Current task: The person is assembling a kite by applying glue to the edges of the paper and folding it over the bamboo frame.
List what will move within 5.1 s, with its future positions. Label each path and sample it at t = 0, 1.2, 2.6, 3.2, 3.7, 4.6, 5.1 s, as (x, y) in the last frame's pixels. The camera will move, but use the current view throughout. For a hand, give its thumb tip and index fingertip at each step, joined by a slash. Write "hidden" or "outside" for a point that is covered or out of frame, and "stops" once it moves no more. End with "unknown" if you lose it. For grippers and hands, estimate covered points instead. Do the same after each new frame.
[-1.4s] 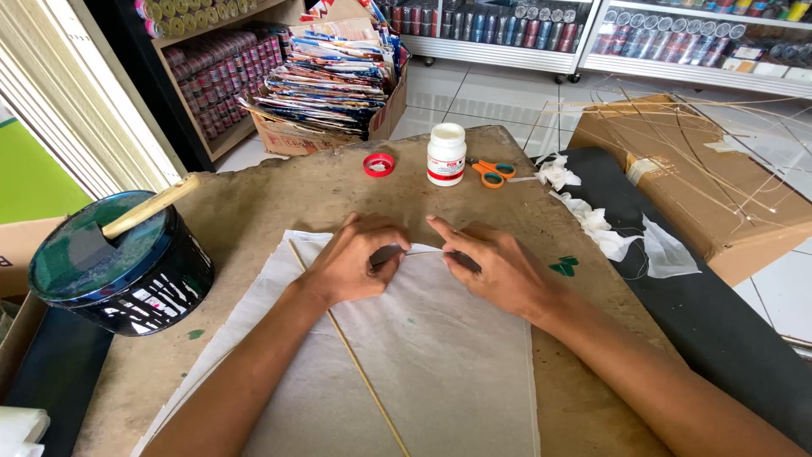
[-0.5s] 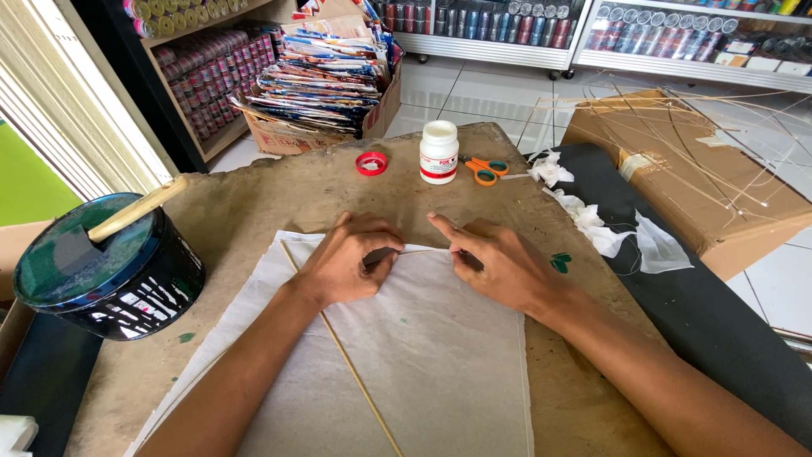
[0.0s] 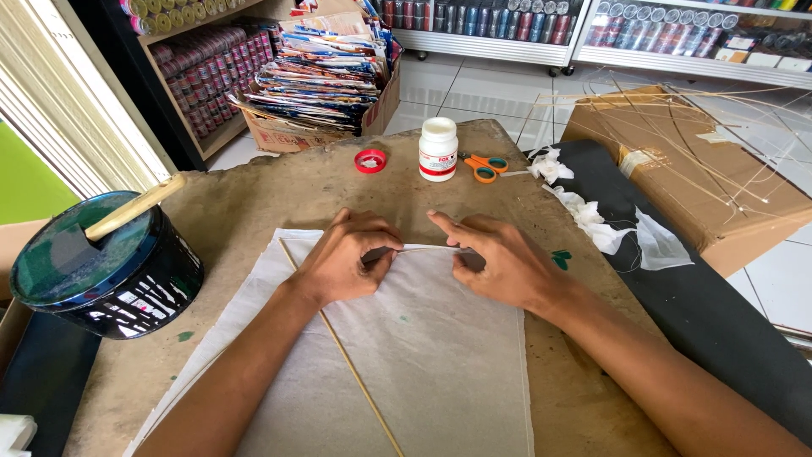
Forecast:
left hand: (393, 254)/(400, 257) (392, 253)/(393, 251) (350, 262)/(351, 228) (342, 242)/(354, 233) (366, 244)/(370, 234) (371, 247)/(365, 242) (367, 248)/(365, 247)
right hand: (459, 257)/(426, 212) (469, 262)/(430, 215) (405, 261)/(396, 205) (399, 261)/(392, 206) (404, 256)/(395, 204) (417, 253)/(406, 203) (414, 252)/(397, 212)

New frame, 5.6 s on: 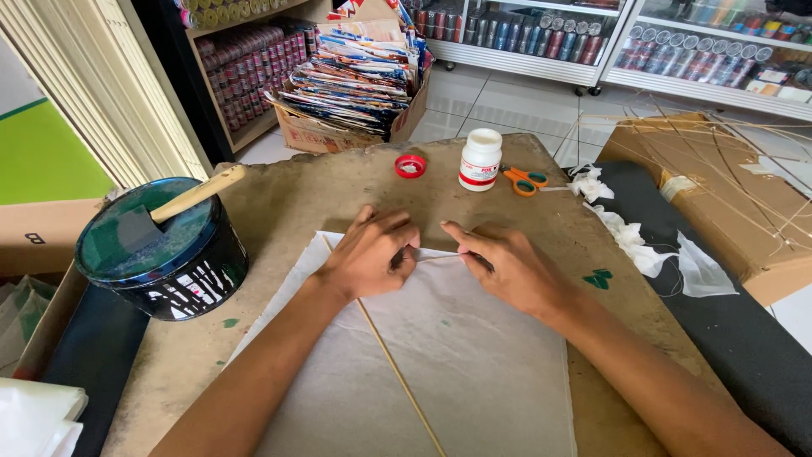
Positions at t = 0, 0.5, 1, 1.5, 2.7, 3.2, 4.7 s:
left hand: (407, 252)/(405, 254) (407, 252)/(407, 256) (407, 256)/(407, 261) (406, 256)/(417, 261) (407, 259)/(426, 263) (405, 258)/(426, 263) (335, 251)/(354, 230)
right hand: (467, 258)/(443, 225) (466, 260)/(444, 239) (483, 270)/(441, 230) (492, 273)/(441, 231) (516, 257)/(483, 207) (529, 251)/(491, 200) (437, 267)/(422, 224)

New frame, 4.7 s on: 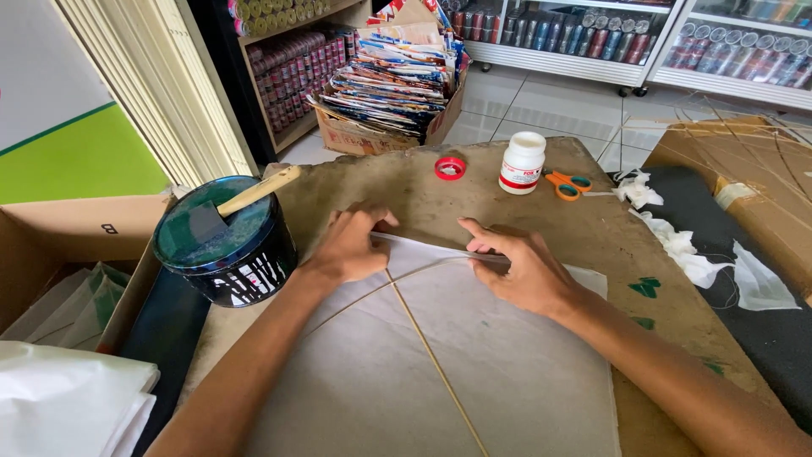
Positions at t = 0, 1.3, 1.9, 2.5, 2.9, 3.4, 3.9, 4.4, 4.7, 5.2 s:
white paper kite with bamboo frame: (438, 355) (457, 353) (458, 351) (458, 351) (457, 351) stops
left hand: (377, 247)/(395, 228) (389, 251)/(398, 233) (389, 255)/(398, 233) (388, 249)/(399, 249) (390, 251)/(396, 256) (390, 254)/(400, 258) (390, 254)/(398, 258) (387, 252)/(397, 257) (378, 247)/(399, 255) (356, 239)/(388, 230)
right hand: (476, 266)/(463, 224) (461, 261)/(449, 222) (459, 258)/(448, 225) (459, 258)/(446, 226) (460, 258)/(447, 225) (460, 263)/(447, 233) (471, 259)/(448, 242) (483, 259)/(451, 222) (480, 264)/(450, 224) (480, 267)/(448, 224)

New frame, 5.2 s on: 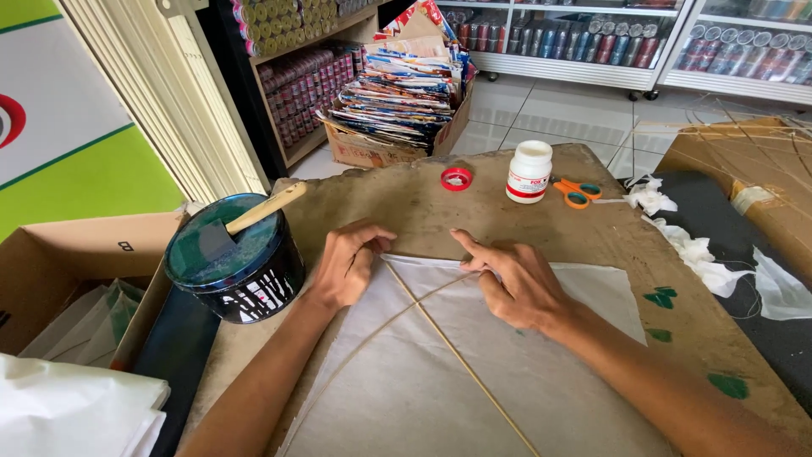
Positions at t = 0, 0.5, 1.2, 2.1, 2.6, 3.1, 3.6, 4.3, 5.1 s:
left hand: (363, 252)/(395, 242) (365, 256)/(391, 249) (361, 251)/(385, 245) (375, 264)/(406, 261) (380, 268)/(414, 260) (378, 265)/(411, 260) (377, 261)/(411, 259) (385, 262)/(419, 262) (385, 269)/(421, 264)

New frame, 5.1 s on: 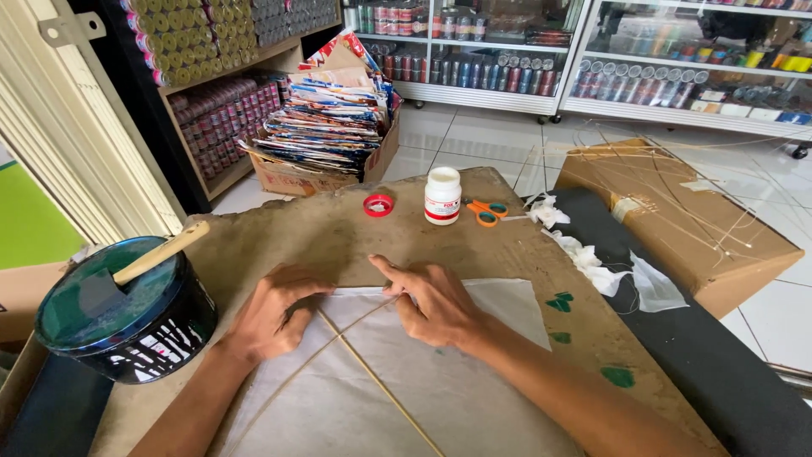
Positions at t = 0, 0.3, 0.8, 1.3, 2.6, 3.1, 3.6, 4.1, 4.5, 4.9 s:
white paper kite with bamboo frame: (377, 377) (379, 377) (379, 382) (381, 382) (383, 383) (385, 383) (389, 383) (392, 392) (398, 402) (396, 400)
left hand: (301, 302)/(338, 293) (302, 303)/(336, 292) (300, 305)/(334, 292) (299, 305)/(334, 292) (314, 311)/(343, 294) stops

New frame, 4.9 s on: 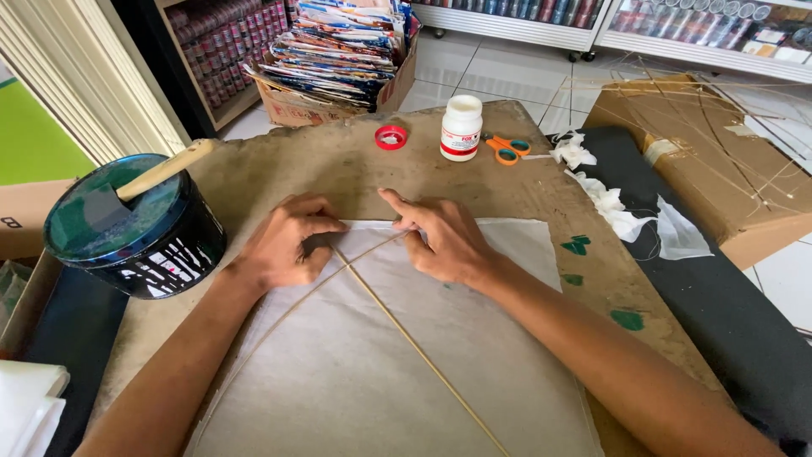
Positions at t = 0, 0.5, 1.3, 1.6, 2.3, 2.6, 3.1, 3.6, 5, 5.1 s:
left hand: (323, 248)/(343, 237) (323, 248)/(342, 240) (326, 248)/(347, 238) (323, 248)/(349, 236) (314, 242)/(337, 230) (312, 235)/(337, 224) (334, 248)/(341, 242) (390, 254)/(399, 245) (319, 257)/(356, 217) (315, 254)/(350, 218)
right hand: (411, 233)/(382, 194) (411, 235)/(384, 196) (412, 235)/(384, 194) (414, 235)/(383, 194) (419, 226)/(388, 185) (429, 214)/(400, 175) (445, 202)/(417, 167) (460, 214)/(428, 173) (441, 228)/(413, 188) (441, 227)/(413, 191)

